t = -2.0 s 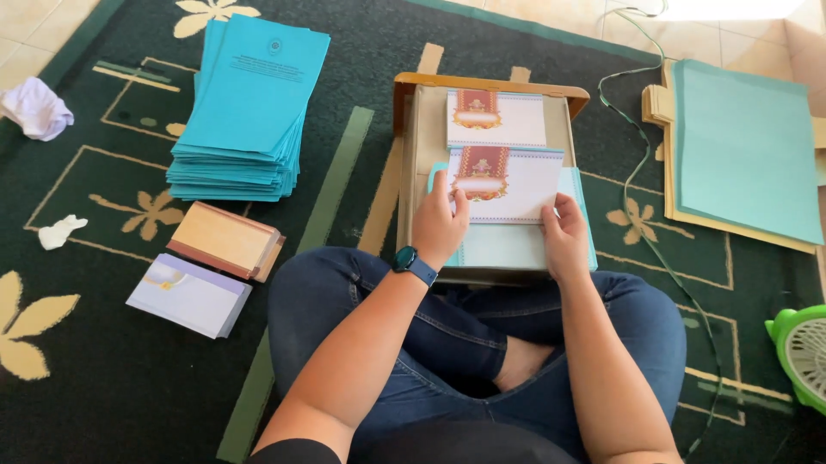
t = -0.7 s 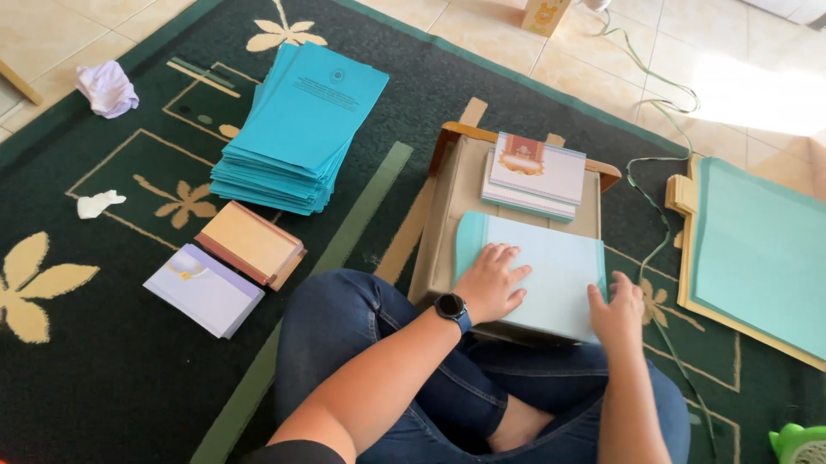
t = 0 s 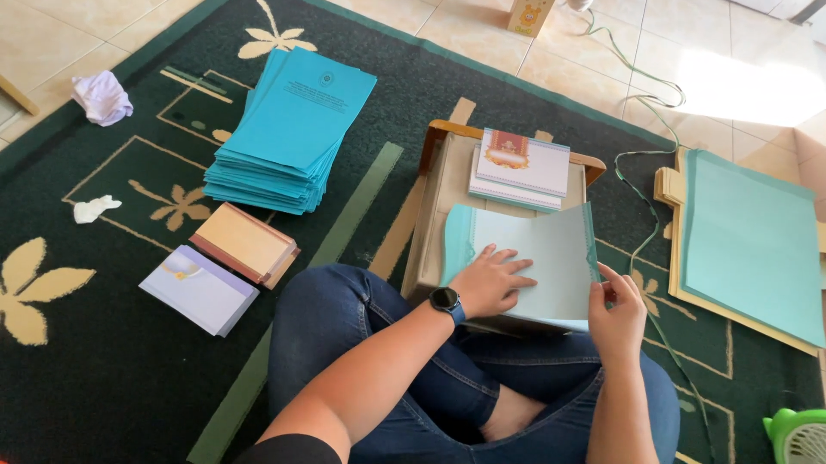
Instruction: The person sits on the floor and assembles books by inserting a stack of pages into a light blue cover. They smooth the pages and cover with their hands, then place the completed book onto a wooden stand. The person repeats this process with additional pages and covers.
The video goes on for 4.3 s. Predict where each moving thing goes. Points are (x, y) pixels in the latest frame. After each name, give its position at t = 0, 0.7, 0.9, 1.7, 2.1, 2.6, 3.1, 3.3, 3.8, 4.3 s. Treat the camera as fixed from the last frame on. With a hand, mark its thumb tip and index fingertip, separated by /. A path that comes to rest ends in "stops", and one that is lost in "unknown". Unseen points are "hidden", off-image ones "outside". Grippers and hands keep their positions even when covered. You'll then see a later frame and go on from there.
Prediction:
white and teal invitation card with maroon ornament: (529, 262) (516, 260) (502, 261) (494, 261) stops
left hand: (517, 294)/(534, 284) (523, 265)/(524, 261) (515, 263)/(511, 233) (497, 261)/(499, 238) stops
right hand: (596, 287)/(597, 266) (560, 290)/(578, 267) (563, 287)/(555, 274) (510, 252)/(515, 226) (513, 287)/(523, 258) (509, 255)/(520, 231) (509, 263)/(521, 237) (511, 287)/(523, 261) (510, 245)/(518, 222) (526, 275)/(527, 265)

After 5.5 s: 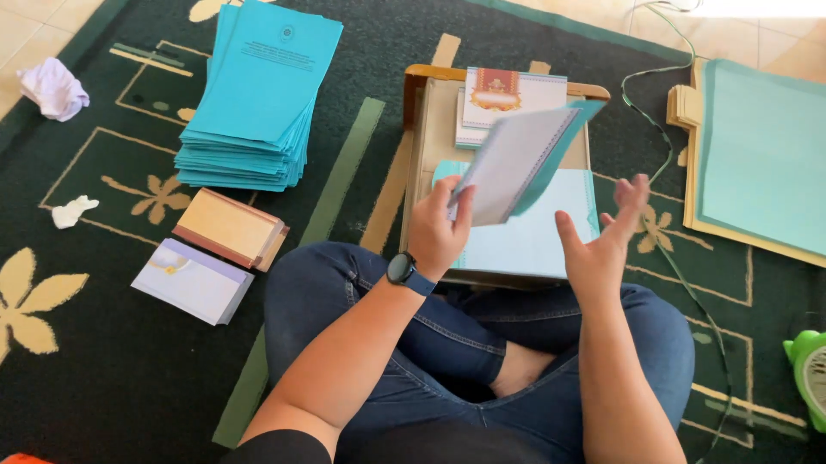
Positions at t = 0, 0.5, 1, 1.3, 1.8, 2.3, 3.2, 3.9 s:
white and teal invitation card with maroon ornament: (519, 165) (484, 229) (481, 234) (480, 233) (479, 233) (489, 231) (472, 233) (475, 235)
left hand: (472, 195)/(462, 183) (488, 221)/(488, 184) (485, 226)/(485, 195) (484, 224)/(484, 194) (479, 216)/(484, 222) (503, 233)/(515, 232) (490, 223)/(482, 193) (481, 227)/(473, 190)
right hand: (559, 212)/(644, 178) (520, 243)/(530, 237) (503, 230)/(493, 198) (503, 218)/(486, 184) (529, 237)/(508, 233) (547, 219)/(536, 206) (511, 246)/(500, 221) (497, 244)/(492, 209)

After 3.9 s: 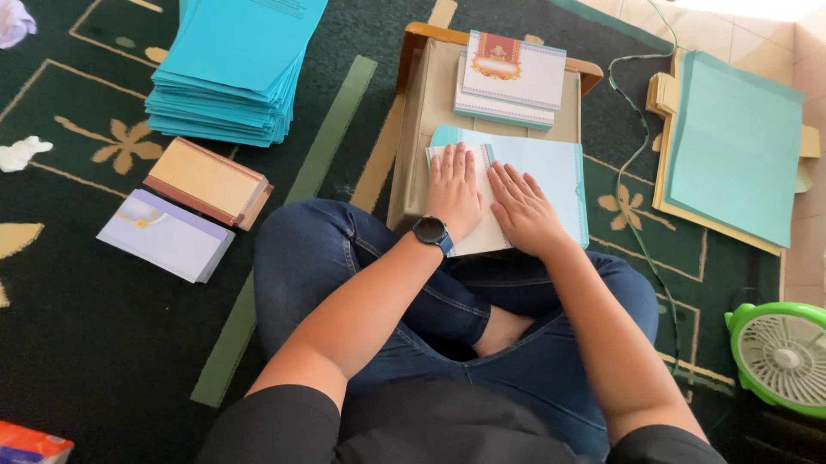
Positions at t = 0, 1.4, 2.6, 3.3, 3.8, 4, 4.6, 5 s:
white and teal invitation card with maroon ornament: (470, 200) (546, 178) (512, 75) stops
white and teal invitation card with maroon ornament: (542, 171) (542, 171) (542, 171) (513, 181) (491, 176) (484, 180) stops
left hand: (476, 192)/(471, 154) (505, 186)/(509, 179) (502, 213)/(520, 191) (522, 223)/(522, 194) (495, 173)/(483, 119) (494, 187)/(491, 156) stops
right hand: (492, 208)/(490, 173) (552, 195)/(566, 172) (560, 101)/(580, 86) (576, 198)/(583, 186) (515, 222)/(507, 198) (521, 211)/(512, 187) (504, 200)/(514, 172) (502, 174)/(510, 147)

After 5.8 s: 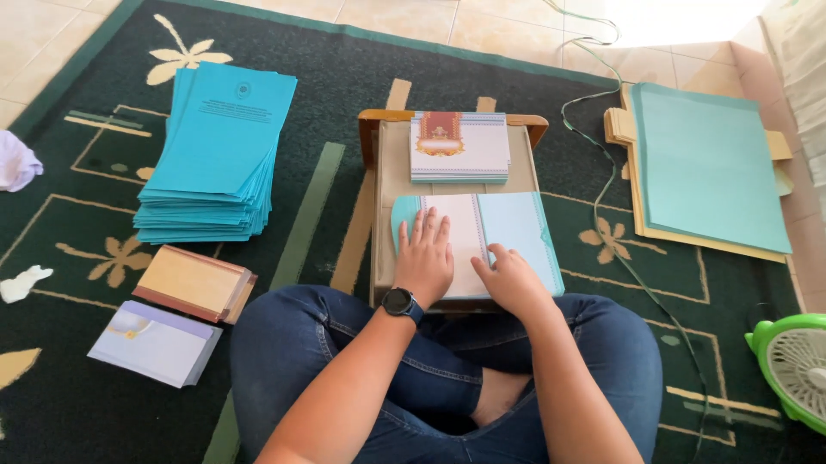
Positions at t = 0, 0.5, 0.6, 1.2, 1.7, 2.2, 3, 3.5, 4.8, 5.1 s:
white and teal invitation card with maroon ornament: (449, 245) (450, 244) (452, 243) (466, 250) (452, 227) (445, 249) (445, 248) (444, 249) (453, 250) (441, 249)
left hand: (449, 246)/(448, 219) (446, 245)/(447, 216) (444, 246)/(448, 211) (439, 232)/(428, 232) (418, 225)/(408, 208) (457, 242)/(450, 235) (449, 245)/(448, 220) (447, 246)/(443, 220) (458, 256)/(477, 261) (468, 249)/(473, 252)
right hand: (472, 259)/(488, 250) (479, 251)/(494, 239) (486, 248)/(503, 230) (515, 236)/(533, 211) (496, 242)/(509, 230) (476, 253)/(478, 238) (471, 238)/(449, 209) (465, 259)/(456, 229) (498, 242)/(498, 239) (493, 241)/(473, 253)

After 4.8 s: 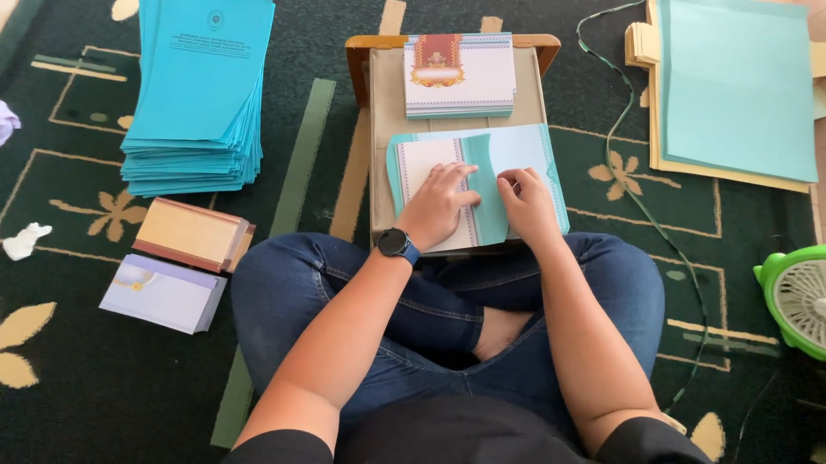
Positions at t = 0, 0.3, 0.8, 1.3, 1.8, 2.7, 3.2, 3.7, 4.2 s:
white and teal invitation card with maroon ornament: (452, 192) (438, 191) (440, 192) (442, 194) (435, 196) (436, 179) (412, 118) (458, 65) (482, 58)
left hand: (456, 198)/(476, 203) (466, 189)/(471, 193) (445, 188)/(443, 159) (445, 185)/(443, 155) (439, 194)/(430, 162) (443, 218)/(451, 218) (375, 122)/(372, 114) (422, 56)/(417, 59) (495, 199)/(492, 169)
right hand: (499, 181)/(499, 178) (493, 180)/(472, 193) (472, 199)/(472, 181) (453, 174)/(452, 145) (463, 220)/(463, 186) (543, 165)/(519, 151) (530, 160)/(513, 150) (517, 169)/(496, 158) (505, 176)/(488, 167)

